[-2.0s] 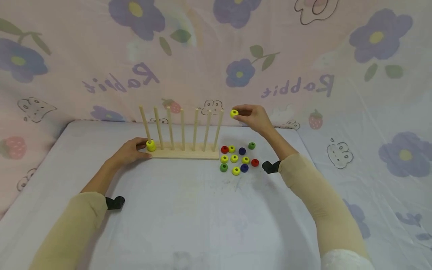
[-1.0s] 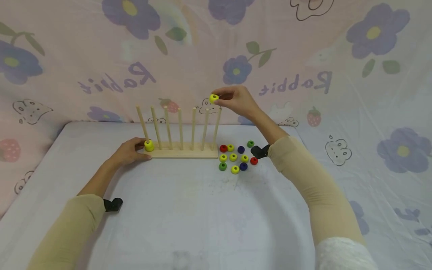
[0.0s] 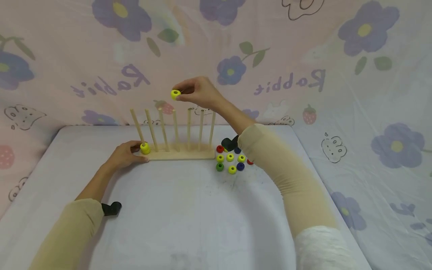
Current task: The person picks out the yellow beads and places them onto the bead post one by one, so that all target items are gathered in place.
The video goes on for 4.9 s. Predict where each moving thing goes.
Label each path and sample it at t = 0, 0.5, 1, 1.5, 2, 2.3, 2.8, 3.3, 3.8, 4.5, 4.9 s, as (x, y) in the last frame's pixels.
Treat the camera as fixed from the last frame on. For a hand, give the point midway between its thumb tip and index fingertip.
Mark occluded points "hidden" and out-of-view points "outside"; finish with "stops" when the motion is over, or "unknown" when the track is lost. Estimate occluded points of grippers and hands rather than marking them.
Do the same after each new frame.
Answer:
yellow bead: (175, 94) (161, 96) (149, 97) (137, 99) (130, 105) (130, 107) (132, 110) (143, 143) stops
right hand: (175, 94) (160, 95) (148, 97) (137, 100) (128, 104) (129, 107) (131, 110) (138, 100) (158, 94) (191, 95) (206, 100)

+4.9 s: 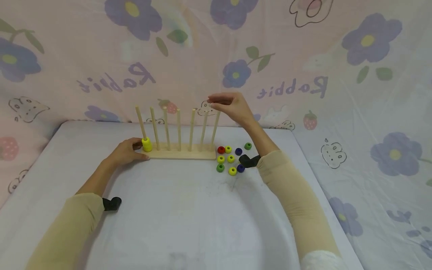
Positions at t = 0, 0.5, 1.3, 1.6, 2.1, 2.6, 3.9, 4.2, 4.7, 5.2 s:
yellow bead: (242, 161) (242, 161) (242, 161) (242, 161) (242, 161) (242, 160) (243, 157) (243, 152) (242, 141) (240, 131)
right hand: (212, 101) (225, 109) (241, 134) (242, 142) (245, 152) (246, 159) (245, 156) (245, 152) (244, 141) (241, 131)

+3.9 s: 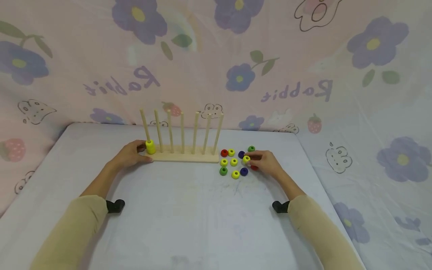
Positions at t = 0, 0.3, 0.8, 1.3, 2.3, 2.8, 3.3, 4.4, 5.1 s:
yellow bead: (246, 160) (247, 155) (246, 144) (243, 134) (233, 114) (223, 107) (211, 104) (181, 101) (160, 101)
right hand: (248, 159) (249, 155) (248, 145) (245, 134) (234, 114) (225, 107) (212, 104) (181, 100) (161, 101)

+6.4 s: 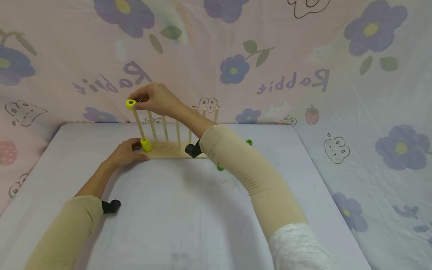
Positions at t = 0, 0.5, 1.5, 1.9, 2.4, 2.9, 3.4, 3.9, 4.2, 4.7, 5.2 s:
yellow bead: (131, 104) (132, 107) (143, 138) stops
right hand: (130, 103) (132, 106) (150, 94) (167, 98) (192, 102) (212, 103) (228, 112) (232, 125) (233, 132) (233, 142) (231, 144)

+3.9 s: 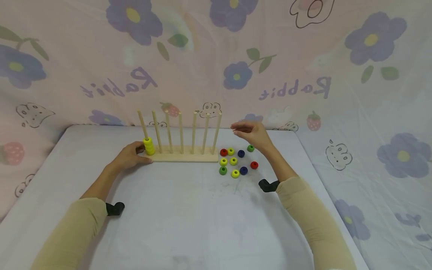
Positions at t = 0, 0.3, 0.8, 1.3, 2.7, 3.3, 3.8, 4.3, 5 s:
yellow bead: (231, 151) (231, 151) (231, 151) (231, 151) (233, 145) (236, 135) (236, 123) (231, 114) (221, 105)
right hand: (235, 129) (235, 137) (235, 146) (234, 148) (234, 145) (237, 134) (238, 123) (233, 114) (222, 104)

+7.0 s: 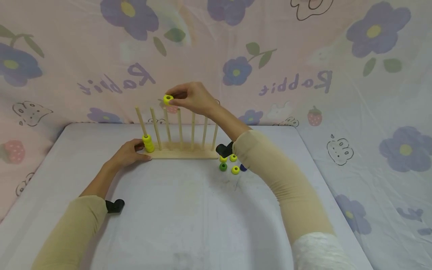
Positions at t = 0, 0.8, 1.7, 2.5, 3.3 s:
yellow bead: (168, 99) (147, 101) (135, 107) (146, 135) (146, 135)
right hand: (168, 98) (147, 100) (135, 105) (140, 100) (168, 100)

